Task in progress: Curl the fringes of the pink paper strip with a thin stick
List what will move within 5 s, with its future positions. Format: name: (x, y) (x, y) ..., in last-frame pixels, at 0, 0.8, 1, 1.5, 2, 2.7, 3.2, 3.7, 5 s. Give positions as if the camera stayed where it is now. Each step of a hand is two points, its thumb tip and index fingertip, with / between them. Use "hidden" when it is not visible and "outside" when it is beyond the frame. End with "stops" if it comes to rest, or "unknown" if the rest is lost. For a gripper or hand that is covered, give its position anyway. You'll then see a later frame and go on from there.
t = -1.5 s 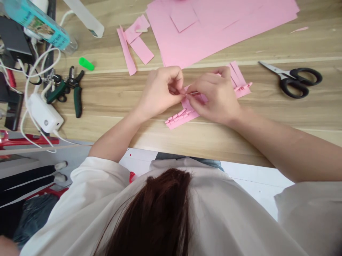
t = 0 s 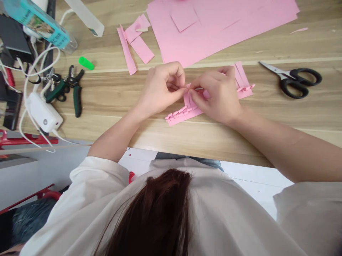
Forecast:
pink fringed paper strip: (208, 96) (207, 96) (206, 96) (201, 98) (199, 97) (198, 96) (198, 96) (198, 95) (198, 93)
left hand: (190, 87)/(180, 88) (190, 91)/(180, 91) (189, 93)/(181, 94) (186, 95)/(178, 92) (180, 94)/(178, 93) (179, 96)/(178, 94) (184, 94)/(182, 92) (185, 93)/(179, 92) (181, 96)/(183, 93)

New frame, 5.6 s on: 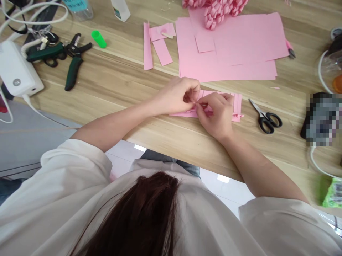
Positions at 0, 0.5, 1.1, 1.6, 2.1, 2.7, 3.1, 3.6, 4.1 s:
left hand: (190, 105)/(194, 103) (190, 104)/(194, 101) (191, 105)/(193, 101) (190, 105)/(193, 101) (191, 106)/(194, 98) (188, 103)/(193, 94) (193, 106)/(193, 97) stops

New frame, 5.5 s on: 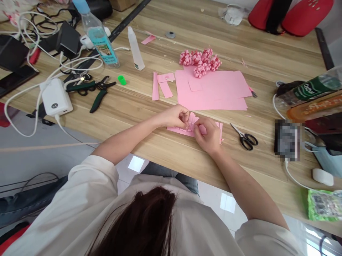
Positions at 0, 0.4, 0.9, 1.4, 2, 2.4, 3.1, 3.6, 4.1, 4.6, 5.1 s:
left hand: (188, 130)/(185, 123) (187, 130)/(186, 124) (186, 124)/(186, 122) (186, 123)/(187, 118) (181, 130)/(182, 134) (182, 130)/(186, 132) (182, 130)/(187, 133) (181, 130)/(185, 133) (183, 129)/(185, 133) (182, 133)/(186, 136) (184, 133)/(187, 134)

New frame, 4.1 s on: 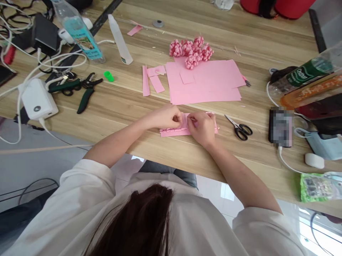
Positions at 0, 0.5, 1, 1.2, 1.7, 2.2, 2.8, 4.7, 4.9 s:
left hand: (176, 124)/(179, 129) (176, 128)/(180, 131) (177, 128)/(181, 129) (176, 129)/(179, 130) (177, 132)/(178, 129) (173, 127)/(177, 127) (175, 128)/(178, 128) unknown

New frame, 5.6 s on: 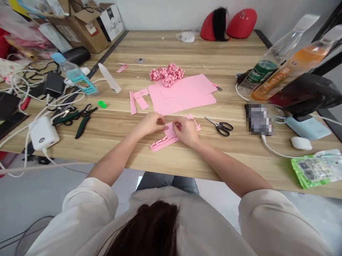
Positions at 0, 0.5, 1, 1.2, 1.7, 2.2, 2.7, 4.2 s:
left hand: (168, 127)/(164, 124) (166, 131)/(165, 129) (168, 132)/(166, 127) (168, 131)/(166, 128) (167, 126)/(168, 126) (168, 124)/(171, 123) (170, 126)/(172, 124) (170, 126)/(170, 127)

